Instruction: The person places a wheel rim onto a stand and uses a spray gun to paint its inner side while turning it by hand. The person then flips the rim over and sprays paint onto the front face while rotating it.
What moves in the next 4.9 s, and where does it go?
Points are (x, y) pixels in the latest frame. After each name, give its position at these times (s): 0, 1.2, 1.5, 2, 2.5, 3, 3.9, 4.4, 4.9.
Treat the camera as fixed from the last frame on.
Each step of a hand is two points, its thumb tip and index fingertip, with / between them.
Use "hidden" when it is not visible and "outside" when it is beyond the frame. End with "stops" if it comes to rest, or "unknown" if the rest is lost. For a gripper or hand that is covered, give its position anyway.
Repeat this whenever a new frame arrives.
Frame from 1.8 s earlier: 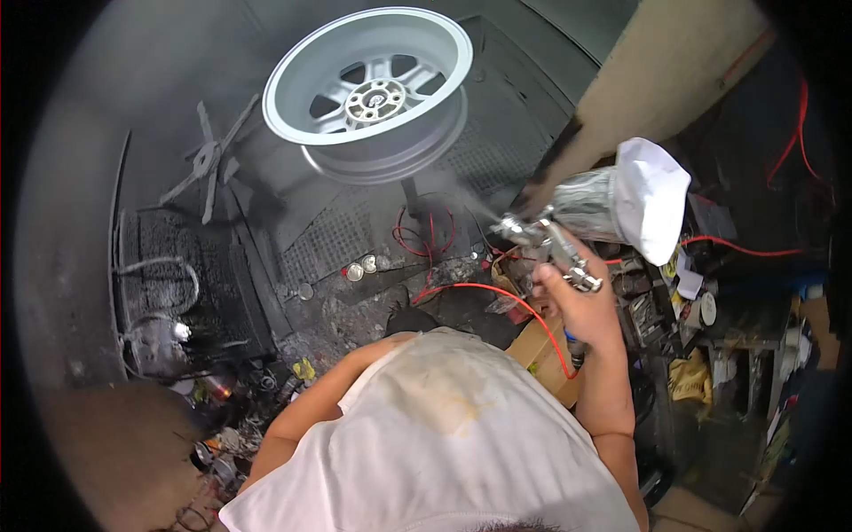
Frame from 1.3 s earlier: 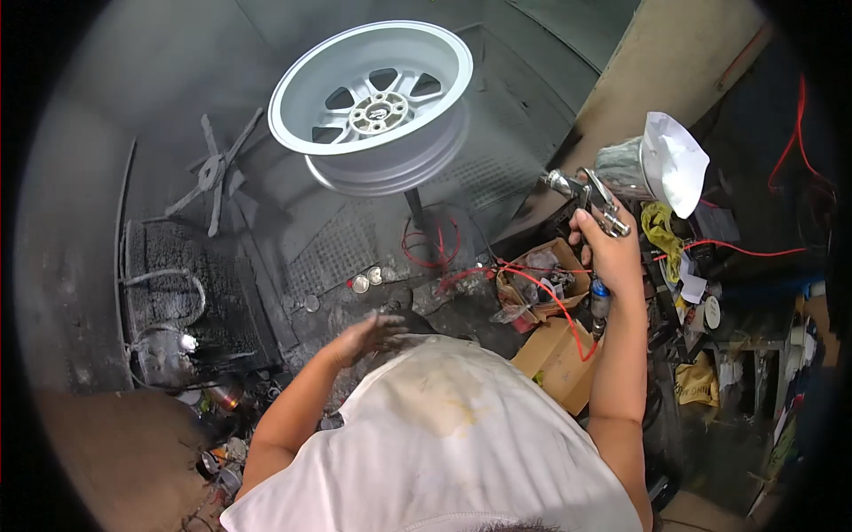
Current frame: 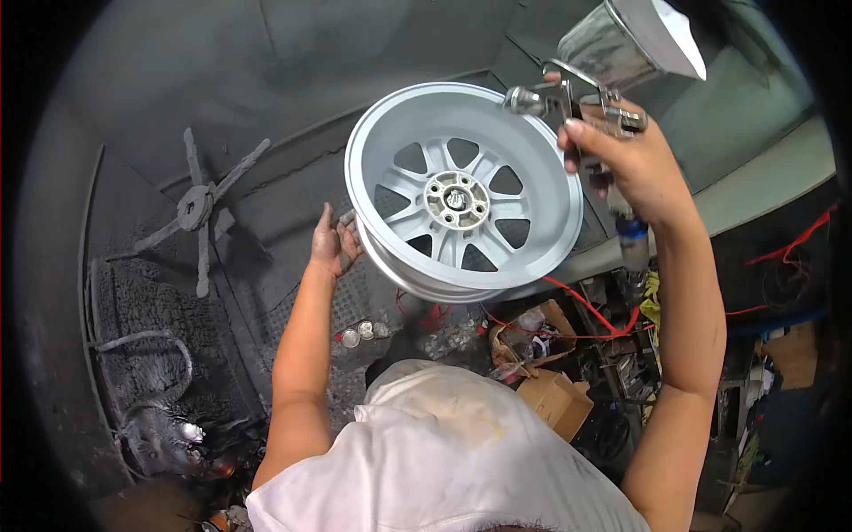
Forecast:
silver alloy wheel rim: (461, 194) (468, 201) (473, 207) (480, 200) stops
metal spray gun with paint cup: (583, 96) (652, 272) (614, 173) (628, 132) (626, 179) (625, 217) (594, 234) (613, 166) (582, 254)
left hand: (330, 203)/(364, 208) (422, 333)/(430, 331) (365, 264)/(373, 256) (365, 269)/(371, 262) (401, 311)/(408, 303) (404, 324)/(407, 312) (428, 306)/(432, 296) (369, 264)/(371, 246) (392, 293)/(397, 285)
right hand: (572, 127)/(560, 104) (658, 311)/(626, 258) (606, 217)/(582, 171) (613, 154)/(605, 142) (618, 203)/(613, 198) (620, 245)/(611, 234) (592, 262)/(572, 227) (605, 190)/(605, 167) (579, 282)/(558, 247)

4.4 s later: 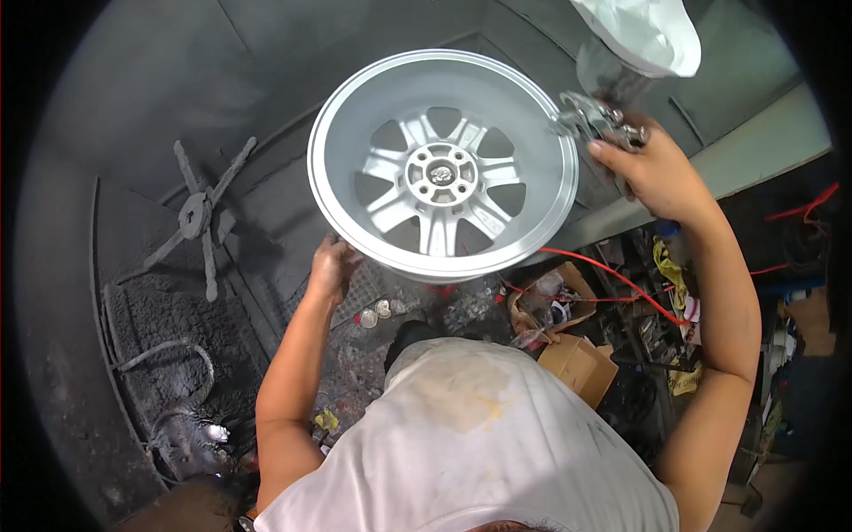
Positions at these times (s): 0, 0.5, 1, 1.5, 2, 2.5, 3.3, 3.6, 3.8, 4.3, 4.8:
metal spray gun with paint cup: (602, 117) (577, 228) (577, 190) (580, 185) (585, 177) (595, 162) (598, 126) (698, 190) (708, 268) (694, 257) (535, 348)
left hand: (357, 251)/(359, 231) (385, 277)/(392, 267) (423, 319)/(424, 292) (436, 329)/(444, 305) (436, 326)/(441, 298) (433, 316)/(437, 296) (428, 311)/(435, 295) (416, 294)/(415, 279) (434, 302)/(436, 286) (487, 295)/(491, 281) (490, 391)/(488, 375)
right hand: (593, 146)/(594, 120) (566, 260)/(542, 219) (550, 216)/(537, 176) (551, 210)/(539, 168) (556, 204)/(545, 160) (563, 183)/(556, 137) (576, 166)/(568, 113) (673, 213)/(674, 169) (675, 295)/(665, 249) (656, 275)/(657, 235) (508, 366)/(512, 346)

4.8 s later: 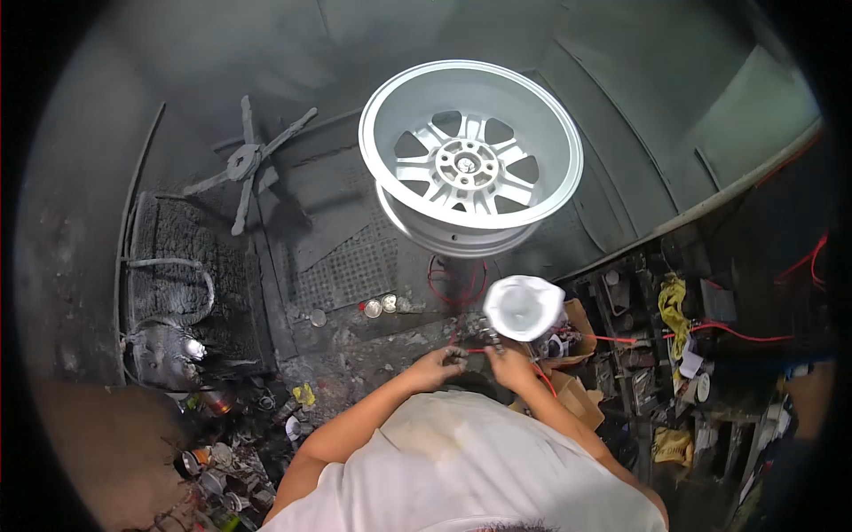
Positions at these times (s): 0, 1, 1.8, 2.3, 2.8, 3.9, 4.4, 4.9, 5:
silver alloy wheel rim: (467, 158) (467, 158) (467, 158) (467, 158) (467, 158) (483, 137) (448, 105) (460, 189) (458, 189)
metal spray gun with paint cup: (514, 329) (146, 330) (138, 337) (139, 344) (135, 338) stops
left hand: (462, 367)/(466, 355) (174, 384)/(178, 389) (159, 386)/(162, 389) (164, 386)/(166, 387) (232, 313)/(226, 302) (541, 58)/(521, 52) (277, 4)/(324, 9) (373, 190)/(391, 203) (382, 191)/(398, 204)
right hand: (486, 351)/(495, 335) (337, 385)/(343, 370) (377, 369)/(386, 365) (380, 367)/(386, 362) (340, 318)/(333, 331) (409, 204)/(398, 198) (519, 194)/(497, 195) (568, 279)/(553, 283) (564, 269)/(550, 273)

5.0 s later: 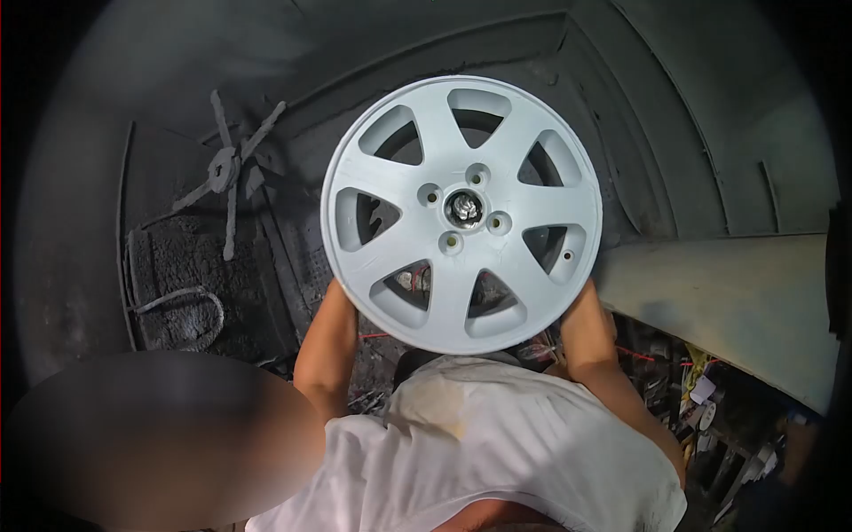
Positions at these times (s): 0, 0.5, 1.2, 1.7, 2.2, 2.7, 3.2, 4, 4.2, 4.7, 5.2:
silver alloy wheel rim: (462, 211) (464, 212) (467, 212) (467, 212) (467, 212) (466, 219) (471, 216) (491, 252) (492, 257) (487, 285) (505, 308)
metal spray gun with paint cup: (160, 396) (160, 396) (161, 389) (200, 349) (480, 389) (501, 494) (541, 496) (583, 492) (588, 488) (592, 482) (552, 494)
left hand: (367, 219)/(391, 226) (273, 333)/(276, 333) (196, 413)/(196, 415) (257, 400)/(246, 389) (324, 473)/(350, 460) (445, 372)/(448, 344) (463, 324)/(473, 296) (467, 370)/(477, 351) (467, 372)/(478, 351) (456, 374)/(461, 357) (453, 368)/(461, 350)
right hand: (586, 303)/(569, 304) (552, 268)/(537, 275) (235, 377)/(245, 367) (200, 368)/(207, 339) (437, 372)/(457, 343) (475, 485)/(495, 449) (516, 487)/(534, 451) (559, 472)/(577, 446) (566, 469)/(583, 442) (572, 465)/(592, 437) (528, 487)/(541, 455)

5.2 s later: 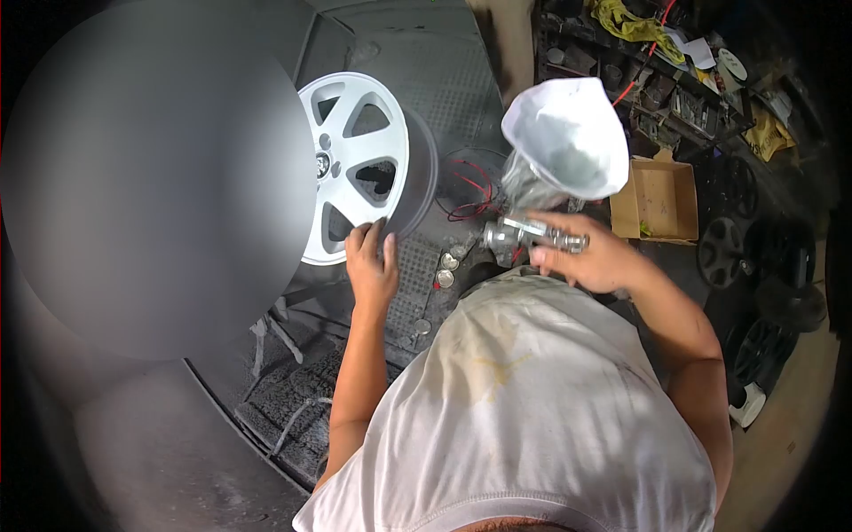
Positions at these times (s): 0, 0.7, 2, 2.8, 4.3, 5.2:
silver alloy wheel rim: (349, 169) (356, 162) (401, 152) (401, 152) (285, 182) (297, 181)
metal spray gun with paint cup: (532, 223) (571, 151) (626, 139) (617, 142) (382, 152) (357, 170)
left hand: (389, 240)/(380, 224) (387, 237)/(356, 198) (477, 323)/(470, 317) (475, 327)/(469, 318) (373, 249)/(398, 233) (306, 249)/(325, 235)
right hand: (533, 253)/(517, 216) (565, 179)/(549, 144) (626, 175)/(606, 133) (612, 178)/(595, 139) (376, 199)/(382, 144) (348, 214)/(361, 158)

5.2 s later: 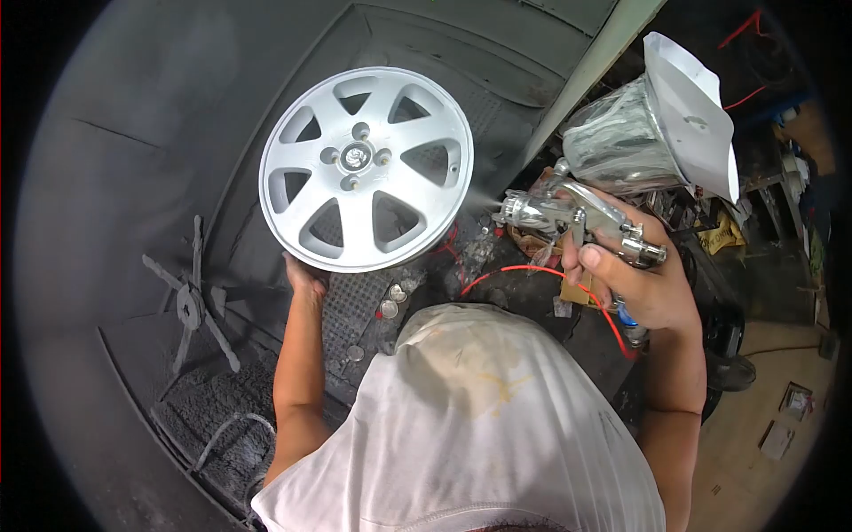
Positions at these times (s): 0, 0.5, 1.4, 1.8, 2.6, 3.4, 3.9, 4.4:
metal spray gun with paint cup: (583, 210) (609, 168) (590, 185) (595, 189) (559, 222) (540, 248) (529, 287) (548, 237)
left hand: (292, 247)/(315, 236) (353, 268)/(379, 259) (355, 267)/(384, 262) (289, 252)/(313, 237) (327, 259)/(342, 253) (370, 274)/(376, 265) (408, 267)/(412, 259) (354, 261)/(362, 253)
right hand: (583, 250)/(562, 194) (596, 206)/(592, 159) (581, 219)/(573, 172) (585, 223)/(578, 176) (562, 269)/(538, 215) (545, 291)/(527, 243) (535, 320)/(508, 275) (552, 281)/(533, 232)

